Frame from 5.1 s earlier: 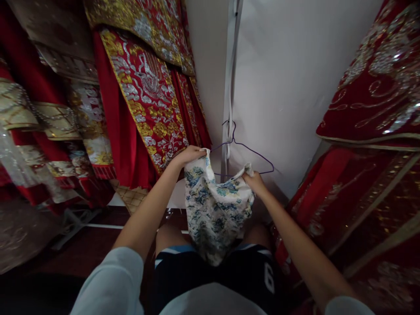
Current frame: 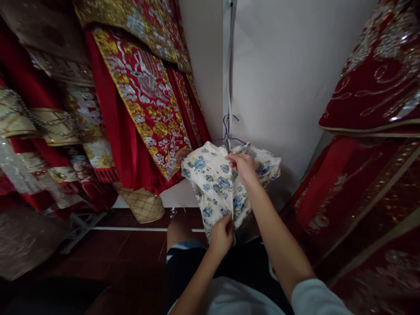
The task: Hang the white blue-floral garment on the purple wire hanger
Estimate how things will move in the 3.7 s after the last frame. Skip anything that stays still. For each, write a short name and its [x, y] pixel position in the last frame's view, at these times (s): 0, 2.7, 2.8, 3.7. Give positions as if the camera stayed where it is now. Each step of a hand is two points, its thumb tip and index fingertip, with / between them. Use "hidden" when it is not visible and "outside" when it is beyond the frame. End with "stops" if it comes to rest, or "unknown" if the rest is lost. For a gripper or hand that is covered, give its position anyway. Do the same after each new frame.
white blue-floral garment: [222, 186] [242, 224] [236, 217] [226, 199]
left hand: [230, 225]/[234, 228] [226, 233]/[224, 237] [213, 239]/[210, 234] [190, 169]/[194, 167]
right hand: [230, 156]/[227, 161] [246, 205]/[244, 195] [250, 192]/[251, 185] [244, 167]/[249, 173]

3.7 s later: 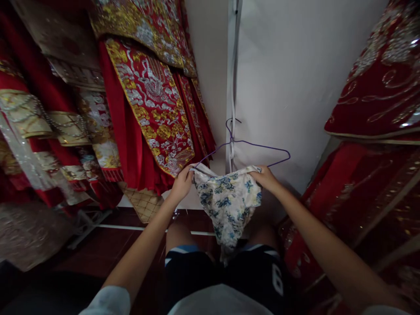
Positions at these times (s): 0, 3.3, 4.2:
white blue-floral garment: [228, 203] [234, 195] [224, 191]
purple wire hanger: [235, 152] [248, 142] [236, 150]
left hand: [193, 171]/[197, 169] [196, 178]/[211, 179] [225, 223]/[224, 218]
right hand: [247, 171]/[252, 177] [287, 167]/[285, 168] [244, 202]/[245, 199]

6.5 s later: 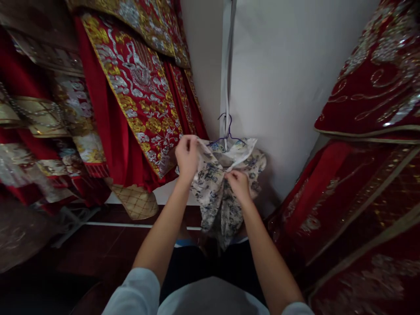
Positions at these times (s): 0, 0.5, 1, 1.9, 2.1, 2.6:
white blue-floral garment: [222, 186] [227, 194] [226, 224] [213, 205] [213, 205] [222, 202]
left hand: [196, 138]/[198, 142] [199, 188]/[199, 192] [228, 192]/[231, 195] [181, 185]/[185, 186] [181, 180]/[182, 183] [209, 155]/[211, 156]
right hand: [228, 173]/[227, 178] [248, 194]/[247, 197] [237, 191]/[225, 199] [232, 164]/[231, 161] [232, 166]/[236, 170] [242, 167]/[242, 170]

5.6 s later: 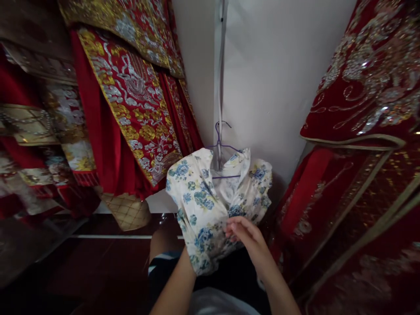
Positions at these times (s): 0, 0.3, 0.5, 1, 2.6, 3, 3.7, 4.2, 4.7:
white blue-floral garment: [213, 203] [213, 198] [210, 198] [217, 194] [218, 204] [222, 222] [220, 216] [216, 214] [211, 209]
right hand: [232, 224]/[228, 225] [222, 213]/[226, 224] [223, 212]/[227, 225] [218, 209]/[222, 219] [228, 200]/[227, 204] [224, 204]/[217, 205] [230, 178]/[231, 174] [236, 178]/[237, 180] [232, 182]/[229, 180]

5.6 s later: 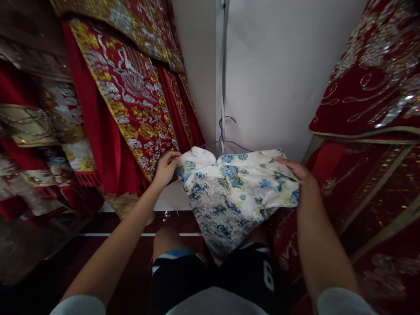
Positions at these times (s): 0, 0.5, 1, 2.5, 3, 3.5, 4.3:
white blue-floral garment: [228, 194] [216, 198] [224, 197] [209, 221] [210, 207] [211, 199] [206, 197]
left hand: [181, 159]/[182, 156] [187, 169]/[185, 163] [190, 183]/[188, 178] unknown

